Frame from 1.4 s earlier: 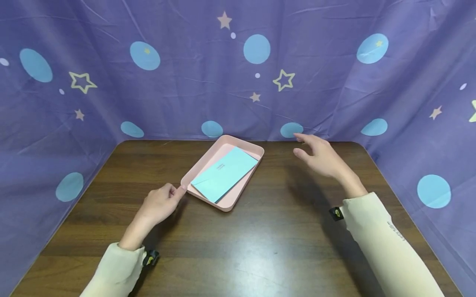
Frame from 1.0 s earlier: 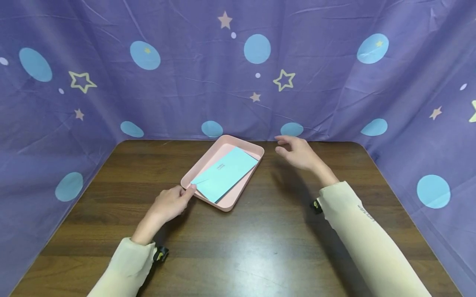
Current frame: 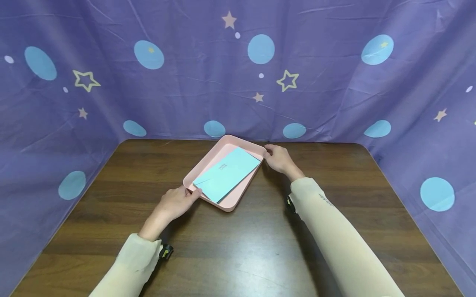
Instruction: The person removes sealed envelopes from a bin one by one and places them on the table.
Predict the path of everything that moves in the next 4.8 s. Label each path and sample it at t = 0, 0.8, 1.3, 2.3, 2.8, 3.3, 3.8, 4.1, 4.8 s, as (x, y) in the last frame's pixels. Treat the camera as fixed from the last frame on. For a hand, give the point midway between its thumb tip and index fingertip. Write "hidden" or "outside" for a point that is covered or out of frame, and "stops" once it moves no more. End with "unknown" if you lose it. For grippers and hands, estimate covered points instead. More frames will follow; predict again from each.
pink plastic tray: (225, 173) (227, 174) (233, 176) (244, 176) (249, 177) (256, 179) (259, 185) (260, 188) (259, 193)
light blue envelope: (227, 174) (230, 175) (235, 176) (244, 176) (248, 177) (253, 180) (256, 186) (257, 189) (257, 194)
left hand: (188, 196) (190, 196) (192, 191) (203, 182) (208, 181) (211, 181) (213, 180) (213, 183) (213, 190)
right hand: (259, 148) (261, 152) (271, 158) (280, 167) (285, 174) (291, 179) (292, 192) (295, 199) (297, 210)

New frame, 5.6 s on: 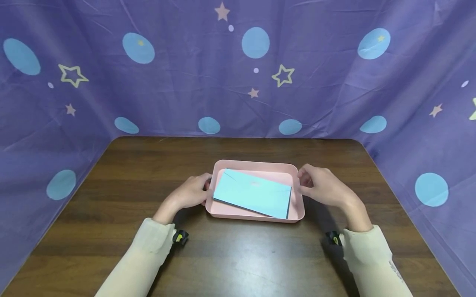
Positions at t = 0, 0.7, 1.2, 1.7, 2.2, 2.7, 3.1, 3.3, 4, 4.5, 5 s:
light blue envelope: (253, 193) (253, 193) (252, 193) (252, 192) (252, 190) (253, 188) (251, 190) (251, 191) (255, 186) (266, 172) (290, 153)
right hand: (294, 183) (265, 185) (262, 190) (263, 189) (264, 186) (264, 183) (262, 184) (261, 185) (266, 174) (280, 162) (305, 142)

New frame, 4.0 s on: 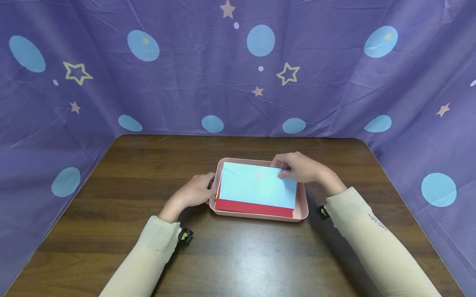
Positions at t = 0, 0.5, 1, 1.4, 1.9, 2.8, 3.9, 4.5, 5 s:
light blue envelope: (259, 185) (271, 171) (295, 152) (328, 145) (342, 151) (336, 154) (333, 160) stops
right hand: (270, 173) (284, 161) (310, 141) (341, 133) (351, 136) (347, 141) (339, 151) stops

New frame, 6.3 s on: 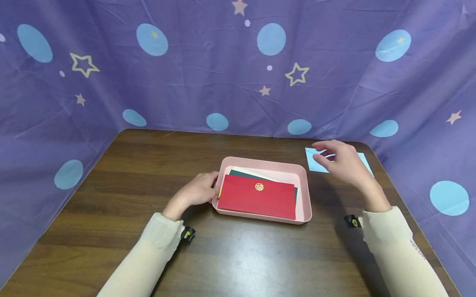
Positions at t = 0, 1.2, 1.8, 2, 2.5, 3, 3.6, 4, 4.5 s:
red envelope with gold emblem: (258, 197) (258, 197) (258, 197) (258, 197) (258, 196) (258, 196) (258, 195) (262, 194) (268, 191)
right hand: (308, 151) (278, 179) (276, 188) (275, 190) (275, 191) (275, 190) (276, 186) (280, 184) (285, 180)

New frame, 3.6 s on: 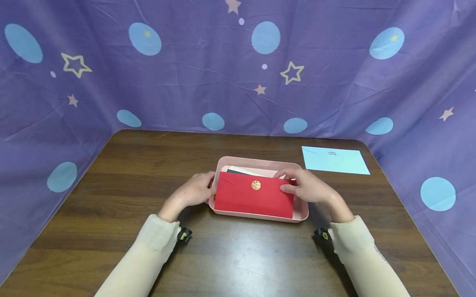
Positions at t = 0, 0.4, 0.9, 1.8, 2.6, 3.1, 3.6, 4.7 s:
red envelope with gold emblem: (254, 195) (258, 193) (264, 190) (301, 172) (339, 172) (350, 171) (355, 179) (349, 187)
right hand: (273, 185) (276, 183) (281, 179) (320, 163) (356, 157) (366, 157) (367, 163) (358, 177)

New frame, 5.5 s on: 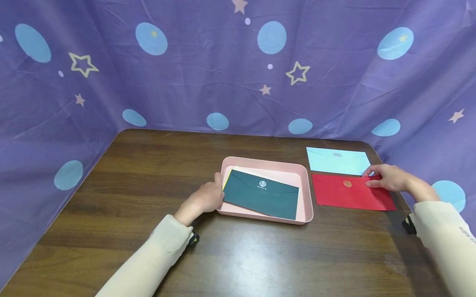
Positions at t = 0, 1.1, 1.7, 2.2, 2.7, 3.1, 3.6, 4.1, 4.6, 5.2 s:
right hand: (360, 182) (360, 182) (360, 181) (361, 181) (362, 181) (361, 181) (361, 180) (343, 165) (315, 163) (286, 177)

